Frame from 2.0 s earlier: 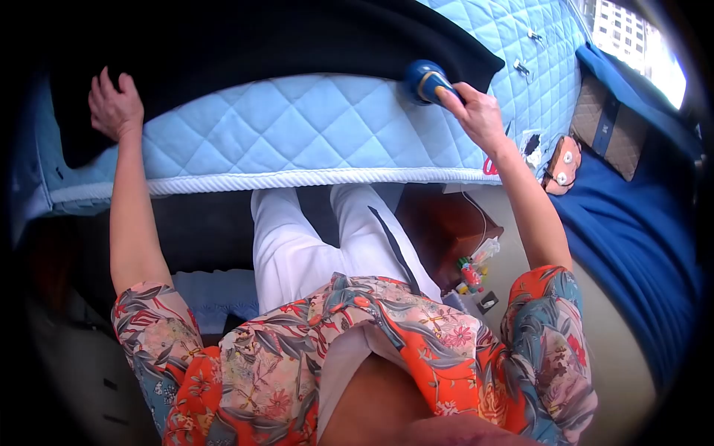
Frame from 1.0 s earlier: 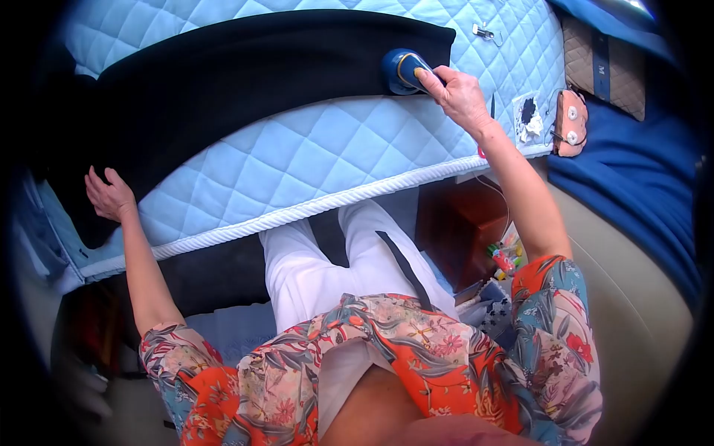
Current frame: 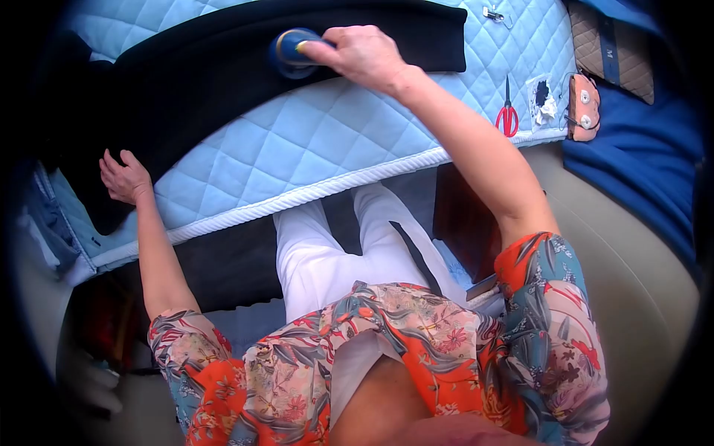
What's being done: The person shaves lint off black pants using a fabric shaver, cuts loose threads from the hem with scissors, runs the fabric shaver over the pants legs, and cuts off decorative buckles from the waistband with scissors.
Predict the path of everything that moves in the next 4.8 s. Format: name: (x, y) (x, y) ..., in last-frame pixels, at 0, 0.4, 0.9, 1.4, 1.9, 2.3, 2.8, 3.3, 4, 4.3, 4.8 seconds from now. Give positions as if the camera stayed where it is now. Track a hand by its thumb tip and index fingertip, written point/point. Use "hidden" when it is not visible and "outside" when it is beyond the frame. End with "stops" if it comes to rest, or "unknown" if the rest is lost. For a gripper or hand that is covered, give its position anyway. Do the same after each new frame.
black pants: (195, 80) (195, 80) (195, 80) (195, 80) (253, 51) (247, 50) (241, 53) (205, 69) (156, 98) (138, 108) (132, 115)
blue fabric shaver: (299, 52) (478, 61) (514, 128) (488, 107) (484, 99) (484, 99) (484, 99) (484, 99) (484, 99) (484, 99) hidden
red-handled scissors: (508, 110) (508, 110) (508, 110) (508, 110) (513, 109) (508, 108) (523, 56) (451, 14) (420, 23) (406, 36) (464, 66)
left hand: (122, 150)/(106, 149) (124, 150)/(107, 150) (132, 144)/(115, 144) (219, 112)/(214, 100) (496, 20)/outside (474, 16)/(461, 3) (471, 23)/(473, 10) (427, 29)/(430, 8) (337, 124)/(346, 81) (261, 194)/(295, 147) (314, 250)/(351, 180)
right hand: (308, 48)/(336, 53) (497, 56)/(487, 73) (538, 140)/(509, 143) (485, 118)/(482, 120) (527, 117)/(528, 114) (518, 119)/(528, 103) (532, 58)/(540, 39) (455, 12)/outside (434, 54)/(395, 5) (417, 103)/(380, 25) (500, 240)/(578, 76)

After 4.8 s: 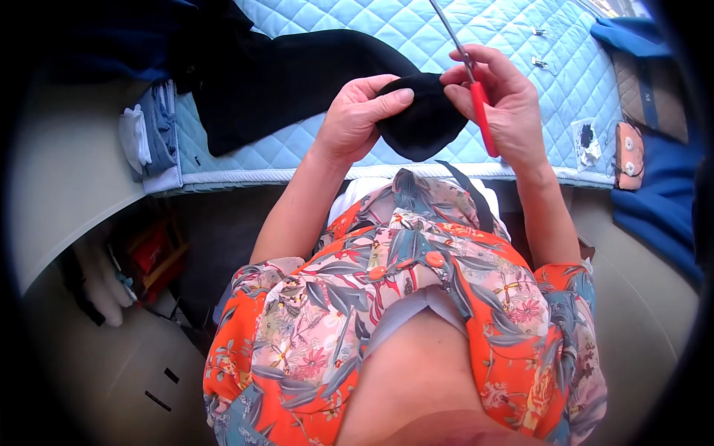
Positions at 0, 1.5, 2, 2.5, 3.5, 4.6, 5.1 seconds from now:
black pants: (292, 76) (290, 77) (291, 77) (292, 76) (303, 74) (259, 70) (248, 75)
red-handled scissors: (472, 78) (482, 117) (480, 121) (478, 128) (521, 122) (563, 137) (514, 69)
left hand: (405, 92)/(416, 86) (400, 100)/(418, 95) (407, 101)/(420, 98) (408, 108)/(425, 99) (436, 108)/(445, 106) (350, 77)/(363, 73) (300, 74)/(311, 67)
right hand: (447, 91)/(454, 54) (491, 130)/(479, 103) (487, 134)/(474, 107) (482, 138)/(472, 116) (523, 134)/(522, 113) (567, 130)/(558, 128) (494, 65)/(500, 60)

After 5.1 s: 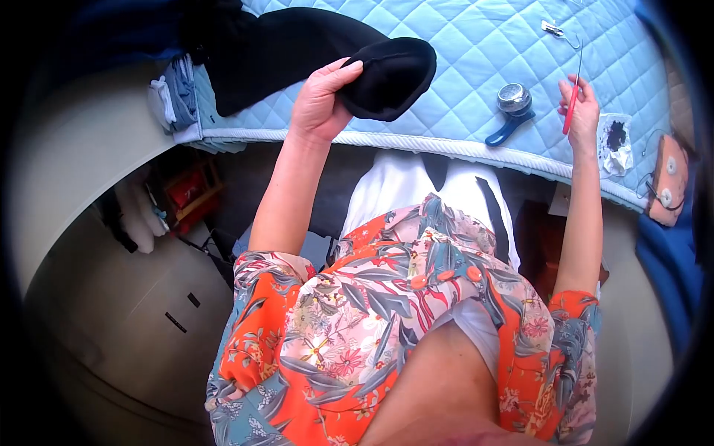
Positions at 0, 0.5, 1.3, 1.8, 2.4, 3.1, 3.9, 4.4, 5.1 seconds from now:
black pants: (290, 47) (275, 68) (308, 70) (286, 78) (293, 71) (327, 68) (358, 59) (362, 55) (365, 56)
red-handled scissors: (576, 87) (431, 78) (469, 100) (438, 124) (448, 112) (448, 124) (503, 115) (515, 106) (500, 100)
left hand: (356, 62)/(369, 55) (353, 107)/(362, 93) (376, 111)/(400, 98) (334, 87)/(359, 76) (347, 85)/(374, 78) (401, 100)/(409, 85) (400, 134)/(399, 128) (384, 126)/(388, 106) (397, 127)/(403, 109)
right hand: (558, 81)/(564, 75) (411, 89)/(416, 67) (460, 106)/(453, 88) (415, 136)/(424, 113) (425, 127)/(435, 102) (430, 137)/(433, 105) (487, 114)/(496, 103) (511, 111)/(520, 103) (449, 88)/(451, 85)

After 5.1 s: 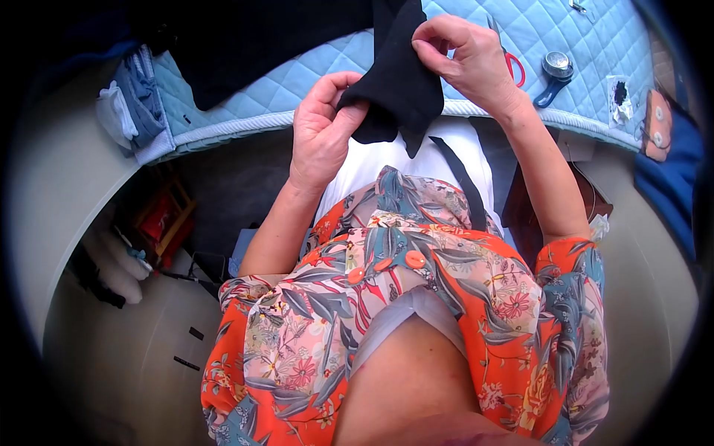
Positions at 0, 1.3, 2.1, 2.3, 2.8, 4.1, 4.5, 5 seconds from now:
black pants: (307, 22) (273, 25) (288, 12) (314, 5) (303, 7) (249, 19) (211, 17) (174, 66)
left hand: (361, 100)/(364, 76) (371, 53)/(369, 35) (488, 99)/(500, 48) (439, 91)/(451, 69) (355, 128)/(356, 119) outside (168, 12)/(168, 8) (194, 120)/(199, 103)
right hand: (420, 42)/(422, 38) (413, 68)/(423, 29) (503, 48)/(479, 47) (554, 6)/(532, 3) (504, 9)/(505, 10) (359, 57)/(355, 30) (359, 44)/(358, 30) (162, 30)/(154, 15)

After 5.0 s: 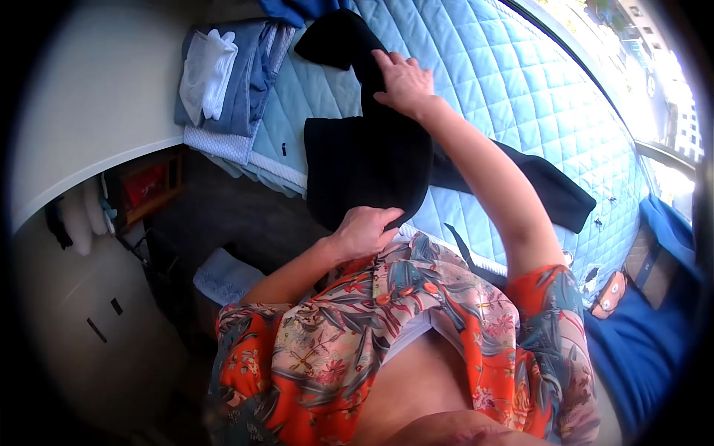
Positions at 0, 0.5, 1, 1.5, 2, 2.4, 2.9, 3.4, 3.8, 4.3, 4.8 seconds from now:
black pants: (390, 156) (386, 179) (370, 199) (398, 211) (402, 140) (387, 153) (393, 151) (384, 155) (385, 156) (382, 158) (379, 158)
left hand: (396, 232)/(398, 213) (374, 286)/(379, 264) (299, 278)/(313, 258) (290, 233)/(305, 218) (390, 63)/(395, 49) (341, 70)/(322, 57) (334, 61)/(330, 59) stops
right hand: (381, 87)/(380, 55) (379, 130)/(377, 116) (476, 163)/(474, 162) (590, 265)/(585, 260) (569, 172)/(566, 173) (528, 183)/(527, 185) (571, 205)/(572, 207) (582, 186)/(583, 189) (593, 164)/(592, 168) (592, 190)/(589, 192) (567, 149)/(574, 145)

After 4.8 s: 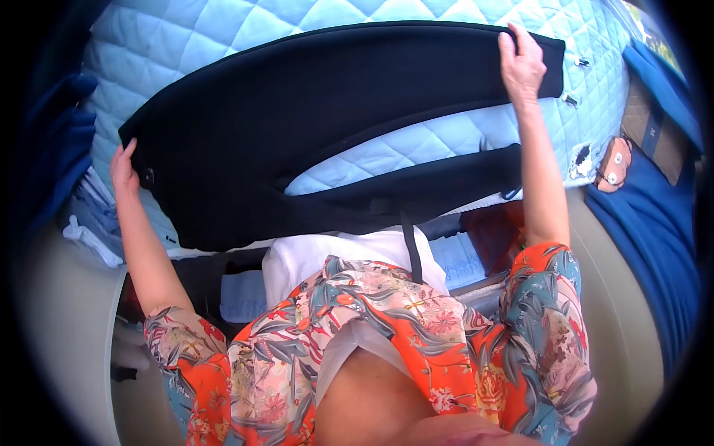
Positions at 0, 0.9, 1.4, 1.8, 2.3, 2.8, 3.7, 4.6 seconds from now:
blue fabric shaver: (525, 171) (525, 171) (525, 171) (525, 171) (532, 168) (549, 208) (504, 177) (291, 166)
left hand: (134, 138)/(135, 132) (132, 137)/(125, 135) (237, 183)/(212, 173) (326, 198)/(315, 183) (325, 194)/(314, 182) (322, 193)/(313, 181) (325, 199)/(314, 189) (213, 214)/(191, 215)
right hand: (504, 36)/(514, 24) (480, 18)/(497, 2) (483, 25)/(506, 13) (550, 186)/(554, 184) (525, 189)/(524, 184) (540, 238)/(539, 226) (524, 209)/(505, 206) (283, 191)/(312, 182)

